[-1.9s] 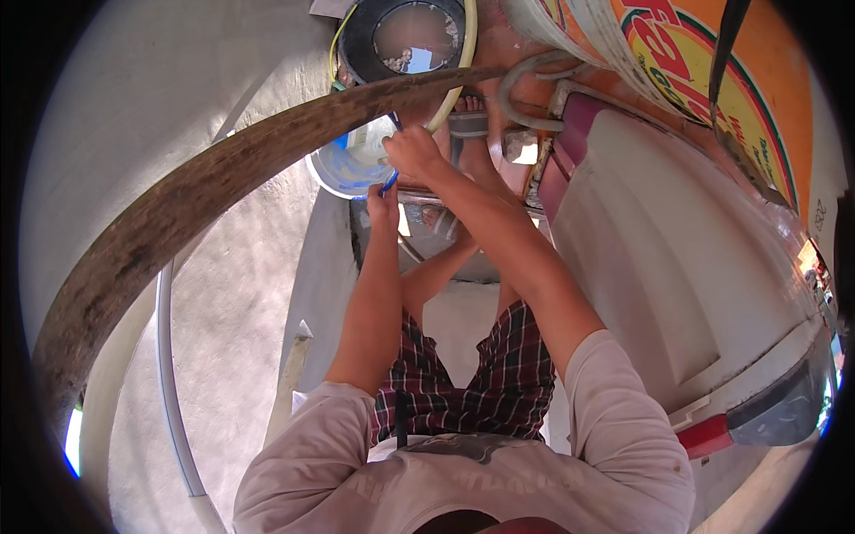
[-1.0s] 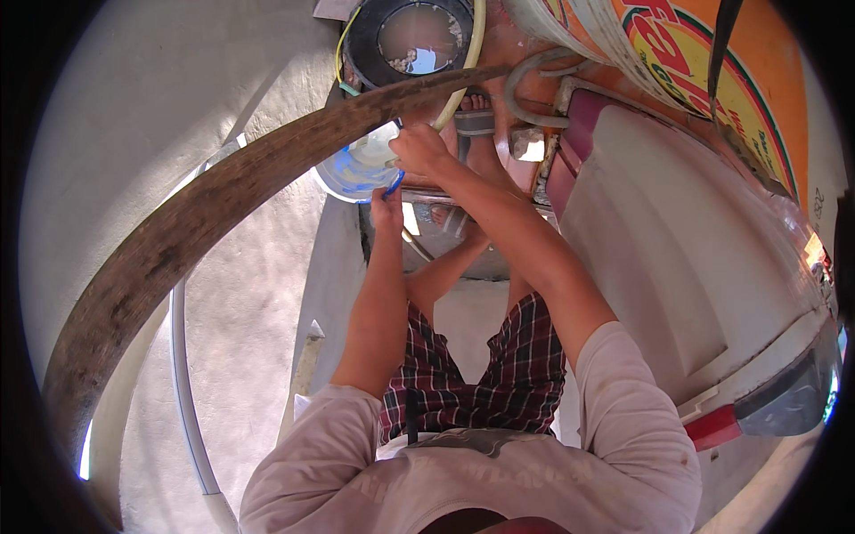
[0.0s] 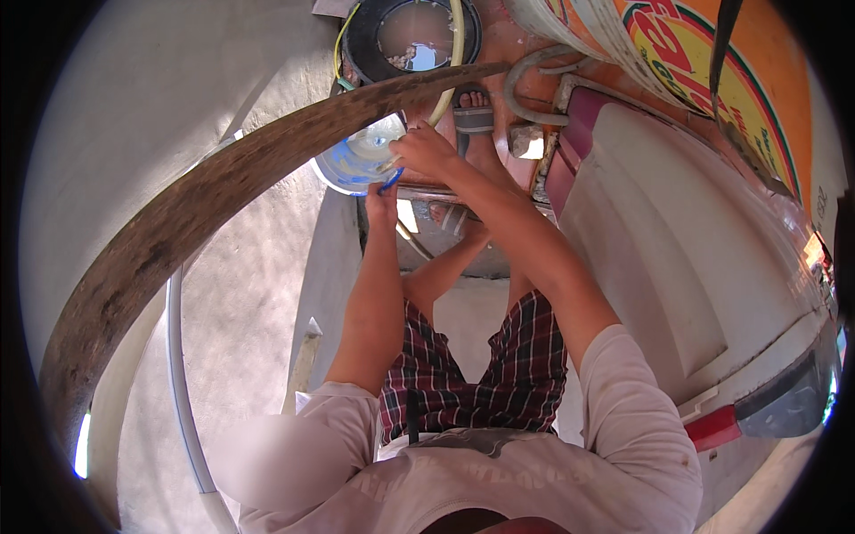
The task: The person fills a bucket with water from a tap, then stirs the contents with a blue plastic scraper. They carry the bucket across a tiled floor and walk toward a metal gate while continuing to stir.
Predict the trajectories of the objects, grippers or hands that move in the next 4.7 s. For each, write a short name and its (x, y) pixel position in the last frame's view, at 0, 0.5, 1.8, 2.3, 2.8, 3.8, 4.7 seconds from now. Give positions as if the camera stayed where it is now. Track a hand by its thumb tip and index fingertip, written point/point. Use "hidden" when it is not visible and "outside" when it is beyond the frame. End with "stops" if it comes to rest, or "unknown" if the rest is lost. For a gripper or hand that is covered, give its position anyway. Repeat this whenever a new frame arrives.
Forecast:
white bucket with blue paint stains: (361, 156) (367, 178) (416, 257) (468, 285) (483, 277) (526, 514) outside
blue-handled paintbrush: hidden (346, 160) (407, 193) (468, 189) (481, 151) (574, 533) (426, 526)
pale yellow water hose: (458, 40) (428, 23) outside stops
left hand: (380, 181)/(378, 172) (386, 217)/(385, 207) (388, 327)/(381, 304) (417, 379)/(411, 349) (415, 394)/(402, 347) (444, 517)/(435, 511) (413, 520)/(408, 516)
right hand: (399, 166)/(400, 154) (401, 145)/(396, 132) unknown

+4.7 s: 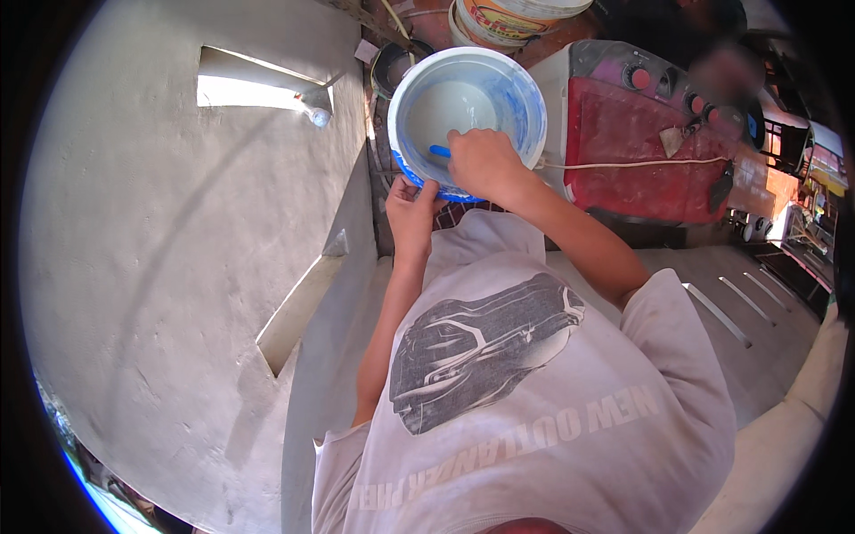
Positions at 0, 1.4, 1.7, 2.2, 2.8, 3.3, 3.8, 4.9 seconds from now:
white bucket with blue paint stains: (466, 123) (464, 130) (453, 125) (461, 127) (470, 137) (471, 143) (472, 148) (470, 152)
blue-handled paintbrush: (442, 152) (473, 144) (486, 120) (478, 98) (444, 133) (457, 112) (465, 170) (465, 162)
left hand: (433, 180)/(430, 177) (440, 185)/(436, 183) (438, 184)/(433, 181) (441, 186)/(437, 182) (433, 189)/(432, 185) (430, 194)/(427, 187) (423, 193)/(422, 187) (435, 207)/(429, 206)
right hand: (456, 158)/(463, 147) (489, 143)/(498, 144) (509, 137)/(513, 129) (500, 125)/(502, 117) (480, 142)/(465, 131) (496, 135)/(478, 117) (492, 163)/(477, 155) (491, 161)/(488, 158)

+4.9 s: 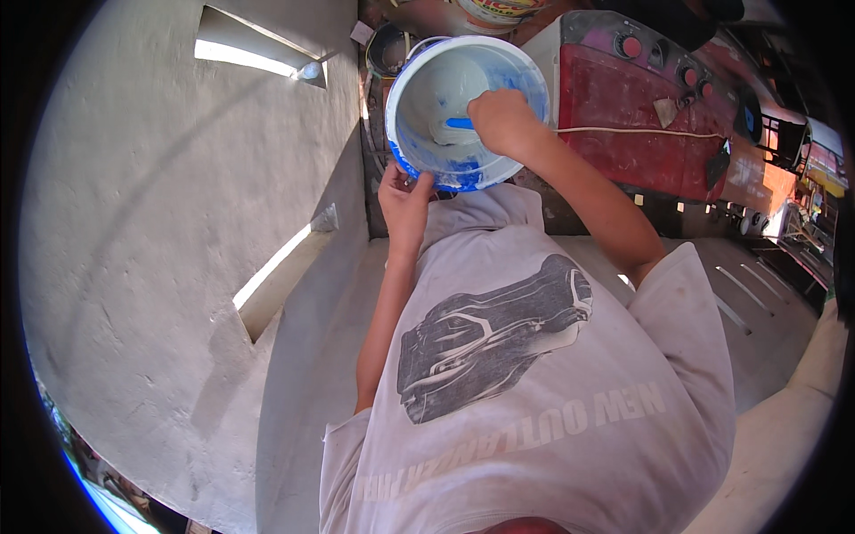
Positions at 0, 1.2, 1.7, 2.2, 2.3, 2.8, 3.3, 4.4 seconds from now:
white bucket with blue paint stains: (465, 113) (454, 112) (439, 110) (434, 111) (431, 110) (438, 113) (427, 121) (398, 135)
blue-handled paintbrush: (460, 124) (427, 110) (415, 123) (406, 128) (405, 118) (428, 105) (448, 89) (383, 156)
left hand: (428, 169)/(422, 168) (420, 172)/(416, 160) (414, 170)/(417, 162) (409, 166)/(414, 160) (408, 165)/(412, 159) (416, 165)/(416, 157) (414, 172)/(413, 163) (370, 192)/(368, 183)
right hand: (486, 123)/(484, 121) (456, 123)/(454, 116) (437, 126)/(443, 120) (433, 131)/(433, 125) (430, 125)/(430, 118) (441, 117)/(443, 112) (470, 105)/(466, 96) (418, 146)/(398, 141)

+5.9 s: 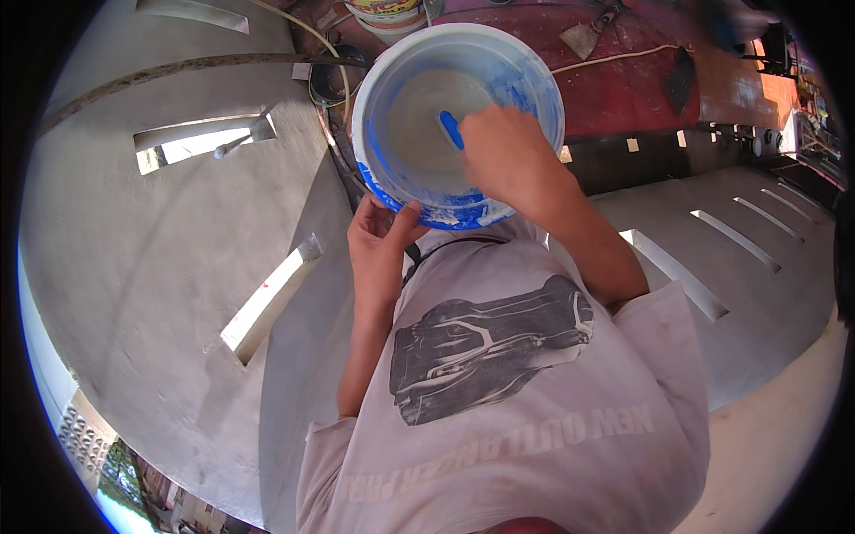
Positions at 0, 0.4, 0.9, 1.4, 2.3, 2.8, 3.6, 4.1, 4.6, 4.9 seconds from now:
white bucket with blue paint stains: (457, 125) (512, 128) (582, 123) (577, 109) (565, 114) (558, 117) (558, 120) (557, 121) (554, 125) (551, 126)
blue-handled paintbrush: (452, 128) (520, 116) (566, 120) (575, 121) (568, 114) (542, 91) (530, 124) (544, 134) (540, 100) (552, 129)
left hand: (413, 197)/(410, 188) (451, 191)/(446, 190) (530, 157)/(523, 157) (529, 141)/(523, 151) (510, 146)/(509, 150) (502, 152)/(498, 158) (505, 149)/(495, 153) (494, 115)/(486, 121) stops
right hand: (477, 144)/(477, 139) (540, 146)/(535, 130) (585, 137)/(585, 126) (591, 132)/(585, 126) (584, 132)/(580, 129) (562, 113)/(551, 99) (550, 140)/(544, 131) (556, 150)/(554, 139) (550, 113)/(549, 106) (563, 141)/(564, 137)

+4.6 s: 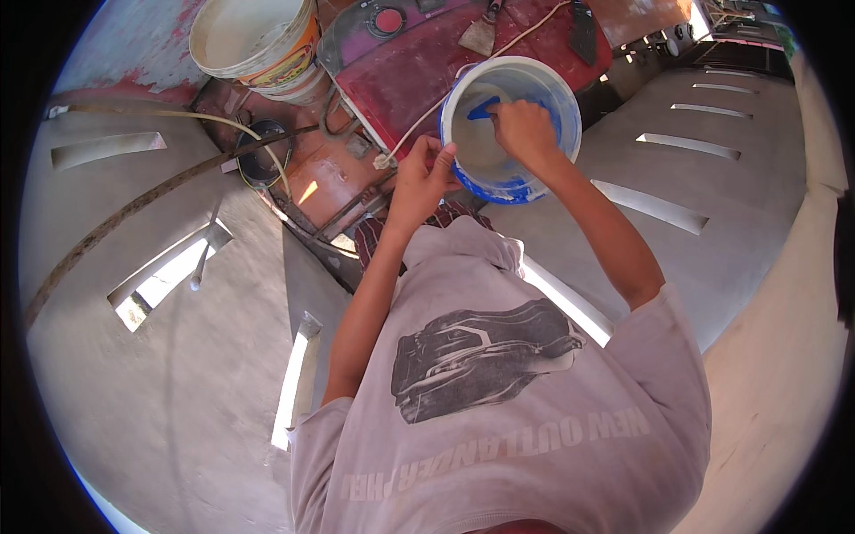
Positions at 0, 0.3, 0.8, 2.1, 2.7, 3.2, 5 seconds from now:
blue-handled paintbrush: (484, 109) (502, 131) (468, 136) (465, 116) (497, 166) (462, 129) (480, 121)
left hand: (453, 144)/(449, 154) (453, 145)/(448, 155) (451, 148)/(449, 159) (447, 151)/(447, 161) (448, 149)/(449, 160) (446, 149)/(444, 167) (439, 154)/(439, 170)
right hand: (498, 119)/(493, 112) (517, 137)/(515, 133) (490, 141)/(484, 136) (484, 123)/(479, 117) (515, 164)/(510, 159) (480, 135)/(474, 128) (494, 129)/(486, 123)

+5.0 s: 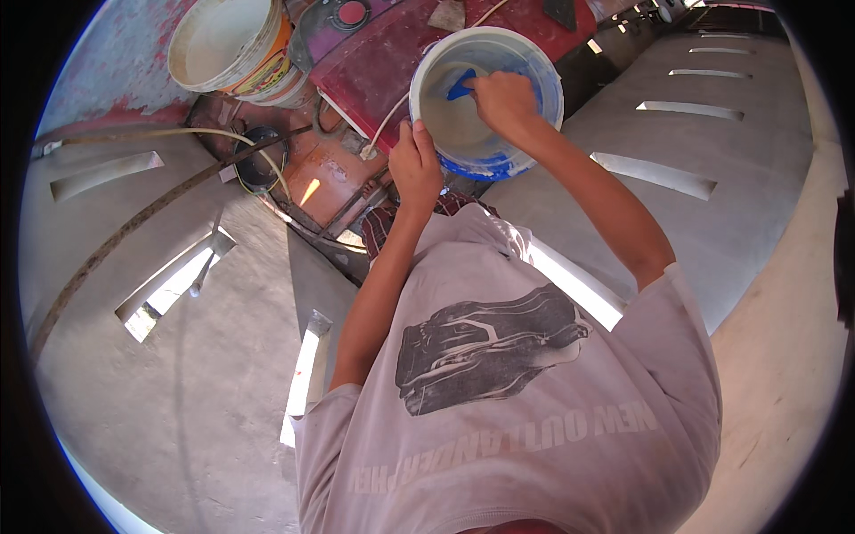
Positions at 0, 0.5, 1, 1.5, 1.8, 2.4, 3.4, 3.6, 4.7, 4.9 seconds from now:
blue-handled paintbrush: (462, 87) (473, 137) (496, 89) (498, 85) (456, 108) (466, 127) (499, 78) (504, 84) (490, 108) (468, 131)
left hand: (419, 122)/(423, 140) (417, 120)/(415, 135) (416, 95)/(411, 82) (408, 94)/(404, 77) (408, 90)/(402, 73) (404, 87)/(395, 73) (416, 92)/(413, 80) (415, 93)/(411, 81) (422, 96)/(421, 81) (421, 98)/(420, 82)
right hand: (477, 94)/(469, 89) (495, 138)/(494, 135) (505, 97)/(503, 100) (504, 105)/(500, 99) (481, 124)/(474, 114) (482, 143)/(473, 132) (507, 103)/(506, 89) (506, 108)/(509, 91) (502, 127)/(497, 121) (489, 145)/(481, 142)

